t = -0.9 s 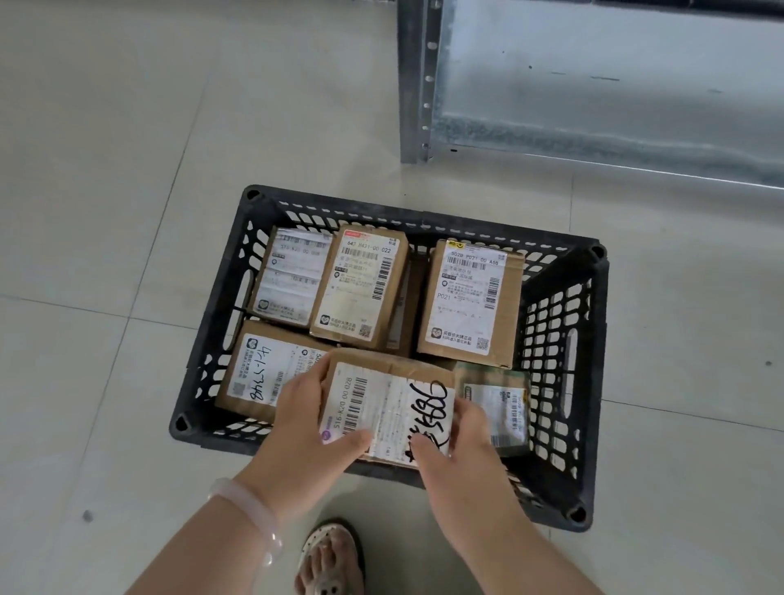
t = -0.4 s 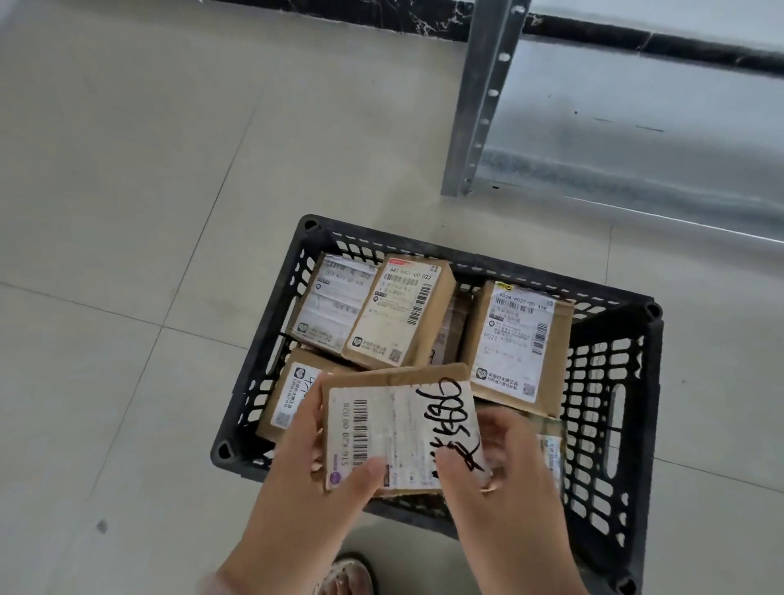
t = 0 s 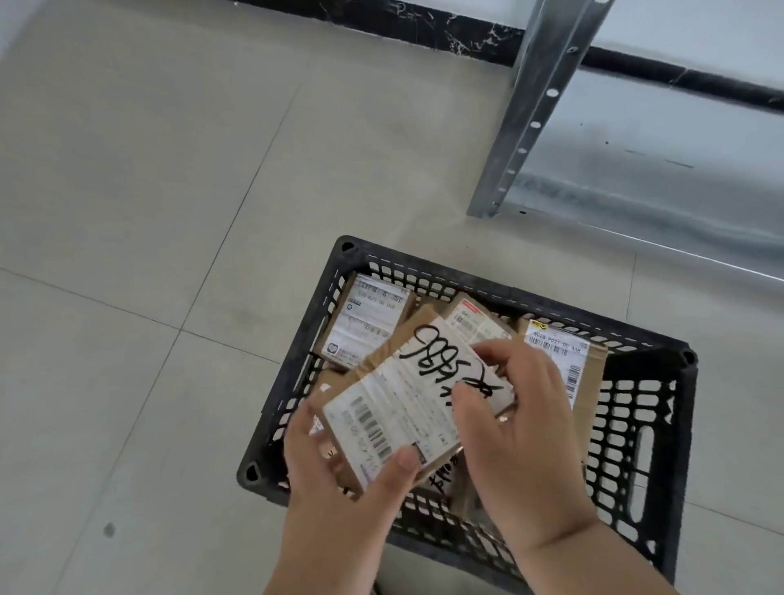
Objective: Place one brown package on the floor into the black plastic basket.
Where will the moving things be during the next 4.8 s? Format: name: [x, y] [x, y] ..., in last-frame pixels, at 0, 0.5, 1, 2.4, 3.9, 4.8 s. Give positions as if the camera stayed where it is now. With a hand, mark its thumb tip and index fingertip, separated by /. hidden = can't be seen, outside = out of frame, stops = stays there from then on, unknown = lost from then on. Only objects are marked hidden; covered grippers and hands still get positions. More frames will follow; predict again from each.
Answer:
brown box with bold black scribble on label: [410, 402] [361, 309] [362, 304] [381, 312] stops
narrow brown box with red-marked label: [473, 324] [473, 324] [440, 347] [457, 360] stops
left hand: [440, 506]/[346, 390] [355, 345]/[305, 323] [355, 339]/[306, 331] outside/[485, 501] unknown
right hand: [461, 392]/[459, 363] [399, 293]/[417, 261] [403, 375]/[449, 307] outside unknown

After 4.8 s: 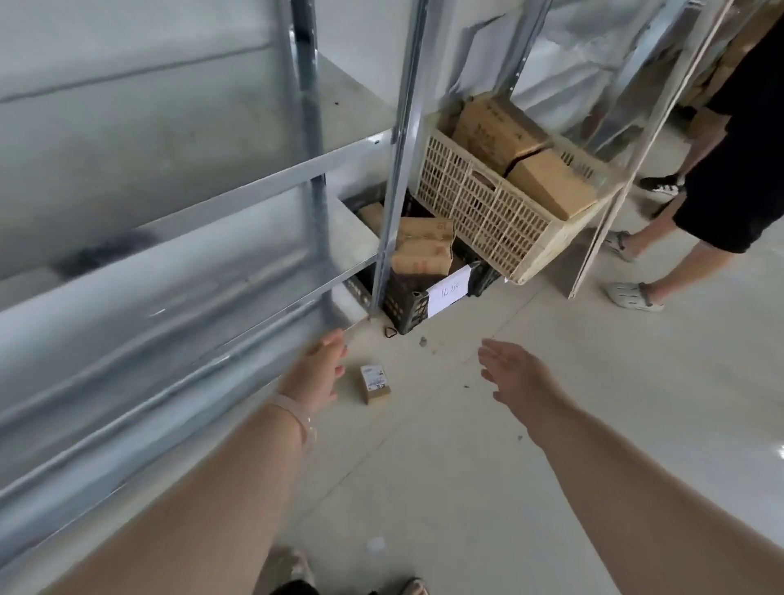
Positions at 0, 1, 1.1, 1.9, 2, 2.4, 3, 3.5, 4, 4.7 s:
small brown box with white label and two handwritten characters: [375, 382] [375, 382] [374, 382] [342, 355] [338, 350] [183, 447] hidden hidden hidden hidden
left hand: [342, 335]/[346, 331] [360, 374]/[352, 369] [366, 381]/[361, 376] [328, 340]/[325, 328] [321, 331]/[318, 320] [96, 475]/[30, 522] unknown
right hand: [476, 348]/[473, 341] [386, 374]/[386, 361] [380, 380]/[382, 365] [332, 332]/[327, 317] [318, 331]/[306, 319] [185, 412]/[202, 406] unknown

